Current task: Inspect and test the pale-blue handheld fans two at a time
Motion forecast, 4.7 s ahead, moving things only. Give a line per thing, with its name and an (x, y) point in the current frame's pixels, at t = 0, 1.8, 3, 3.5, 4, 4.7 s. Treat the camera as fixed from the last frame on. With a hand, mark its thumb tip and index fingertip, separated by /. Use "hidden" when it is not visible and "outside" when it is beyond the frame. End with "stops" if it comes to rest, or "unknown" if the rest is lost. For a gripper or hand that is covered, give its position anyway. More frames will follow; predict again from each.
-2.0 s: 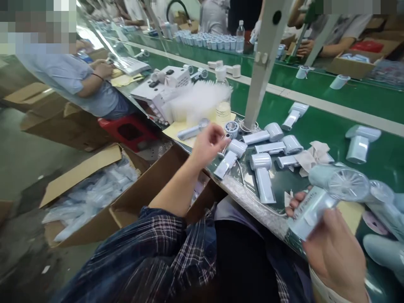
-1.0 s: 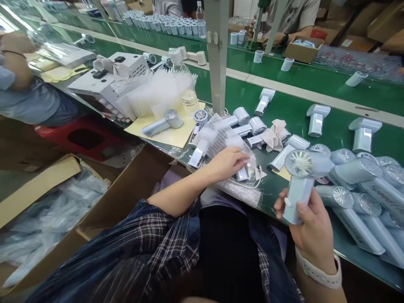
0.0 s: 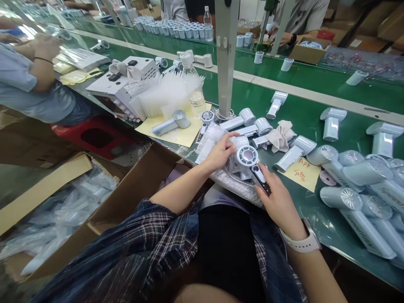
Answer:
pale-blue handheld fan: (332, 122) (332, 122) (264, 126) (244, 122) (247, 125) (246, 136)
pale-blue handheld fan: (383, 138) hidden (283, 120) (265, 114) (264, 115) (265, 122)
pale-blue handheld fan: (276, 104) (289, 101) (234, 126) stops
white charging cable: (222, 165) (222, 165) (222, 165) (254, 171) (252, 170) (260, 171)
left hand: (235, 146)/(239, 135) (307, 120)/(304, 103) (262, 117)/(280, 135) (231, 110)/(270, 124) (228, 115)/(261, 136) (216, 131)/(255, 143)

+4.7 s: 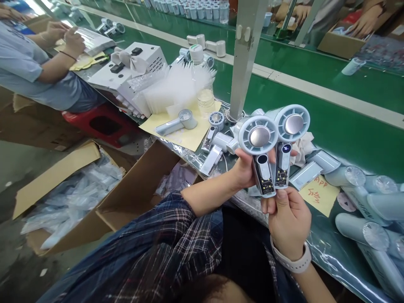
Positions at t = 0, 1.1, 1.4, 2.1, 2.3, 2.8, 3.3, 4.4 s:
pale-blue handheld fan: (261, 153) (299, 166) (306, 167) (291, 162) (296, 166) (300, 165) (299, 169) (306, 180)
pale-blue handheld fan: (288, 141) (362, 195) (356, 192) (336, 194) (335, 195) (337, 193) (341, 197) (341, 205)
white charging cable: (274, 195) (229, 166) stops
left hand: (227, 147)/(271, 161) (311, 204)/(304, 173) (313, 208)/(300, 174) (301, 180)/(287, 167) (308, 189)/(294, 169) (307, 189)/(294, 167) (307, 170)/(289, 165) (310, 184)/(303, 185)
right hand: (280, 186)/(274, 198) (337, 211)/(330, 198) (328, 208)/(329, 195) (326, 205)/(317, 196) (322, 205)/(314, 198) (330, 202)/(316, 195) (364, 209)/(316, 194) (354, 209)/(319, 203)

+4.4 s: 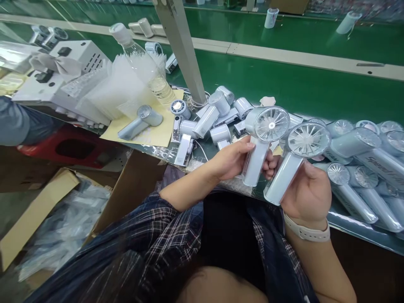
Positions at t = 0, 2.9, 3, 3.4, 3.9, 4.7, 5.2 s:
pale-blue handheld fan: (262, 141) (262, 152) (299, 173) outside hidden hidden hidden
pale-blue handheld fan: (295, 156) (345, 162) outside outside hidden hidden hidden
pale-blue handheld fan: (211, 114) (211, 114) (211, 114) (230, 107) (215, 93) (222, 123) (217, 120)
pale-blue handheld fan: (290, 131) (290, 131) (290, 131) (290, 131) (290, 131) (237, 119) (235, 114)
white charging cable: (203, 151) (203, 151) (203, 151) (203, 151) (203, 151) (245, 167) (231, 177)
left hand: (260, 143)/(263, 148) (284, 223)/(300, 108) (318, 231)/(319, 112) (255, 128)/(250, 96) (234, 107)/(219, 95) (201, 114)/(234, 120) (178, 110)/(233, 120)
right hand: (305, 155)/(279, 160) (293, 175)/(380, 138) (280, 182)/(353, 140) outside (284, 152)/(292, 132) (244, 160)/(247, 165) (226, 175)/(227, 177)

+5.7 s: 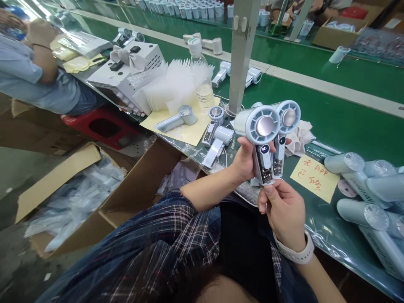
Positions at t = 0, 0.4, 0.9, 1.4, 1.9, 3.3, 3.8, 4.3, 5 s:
pale-blue handheld fan: (261, 141) (252, 138) (260, 145) (273, 144) (286, 143) (287, 152) (292, 151) (285, 152) (310, 159)
pale-blue handheld fan: (283, 133) (279, 133) (286, 138) (374, 186) (363, 180) (325, 176) (325, 172) (324, 174) (333, 175)
white charging cable: (266, 189) (268, 189) (271, 193) (231, 158) stops
left hand: (237, 135)/(266, 152) (224, 124)/(261, 145) (234, 134)/(268, 153) unknown
right hand: (264, 179)/(262, 190) (272, 179)/(271, 191) (280, 182)/(287, 173) (316, 191)/(322, 172) (333, 194)/(335, 182) (318, 189)/(311, 182) (316, 185)/(309, 179) (338, 185)/(314, 177) (341, 188)/(321, 174)

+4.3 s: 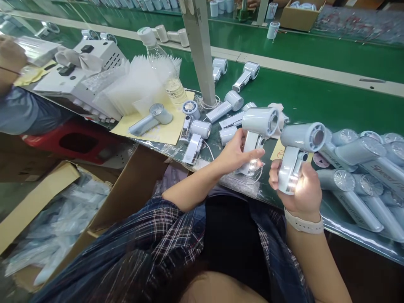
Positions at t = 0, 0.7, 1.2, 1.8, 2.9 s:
pale-blue handheld fan: (256, 136) (272, 138) (271, 147) (278, 149) (261, 167)
pale-blue handheld fan: (297, 151) (303, 150) (308, 164) (313, 161) (302, 186)
left hand: (268, 149)/(253, 136) (271, 155)/(266, 142) (266, 150)/(270, 147) (273, 169)/(257, 150) (264, 161)/(272, 147)
right hand: (304, 159)/(285, 156) (306, 161)/(289, 151) (322, 165)/(294, 162) (312, 163)/(306, 154) (267, 186)/(291, 159)

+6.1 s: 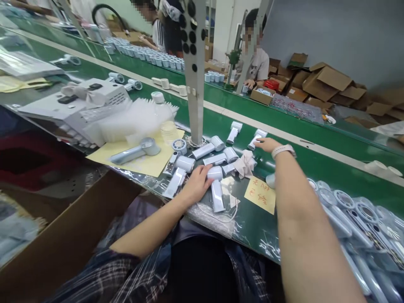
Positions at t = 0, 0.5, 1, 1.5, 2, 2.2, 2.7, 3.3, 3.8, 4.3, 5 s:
pale-blue handheld fan: (258, 139) (228, 176) (227, 167) (212, 161) (215, 166) (212, 169) (216, 173) (221, 160) (240, 170) (235, 173) (237, 176)
pale-blue handheld fan: (234, 131) (237, 127) (230, 172) (221, 164) (217, 163) (216, 166) (223, 168) (263, 190) (264, 192) (264, 193) (260, 197)
white charging cable: (224, 215) (224, 215) (224, 215) (215, 217) (206, 230) (210, 224) (214, 228) (193, 189) stops
left hand: (211, 178)/(213, 167) (211, 183)/(213, 171) (206, 166)/(227, 173) (185, 164)/(219, 172) (182, 169)/(211, 179) (177, 163)/(207, 177) (176, 178)/(215, 185) (222, 181)/(230, 179) (238, 206)/(235, 189) (234, 207)/(233, 190) (235, 201)/(232, 187)
right hand: (254, 141)/(257, 139) (235, 133)/(240, 133) (231, 210)/(236, 190) (216, 215)/(217, 216) (211, 210)/(210, 221) (215, 208)/(214, 220) (224, 208)/(222, 220) (250, 210)/(252, 199) (252, 209)/(251, 198) (250, 210)/(251, 199) (251, 207)/(250, 200)

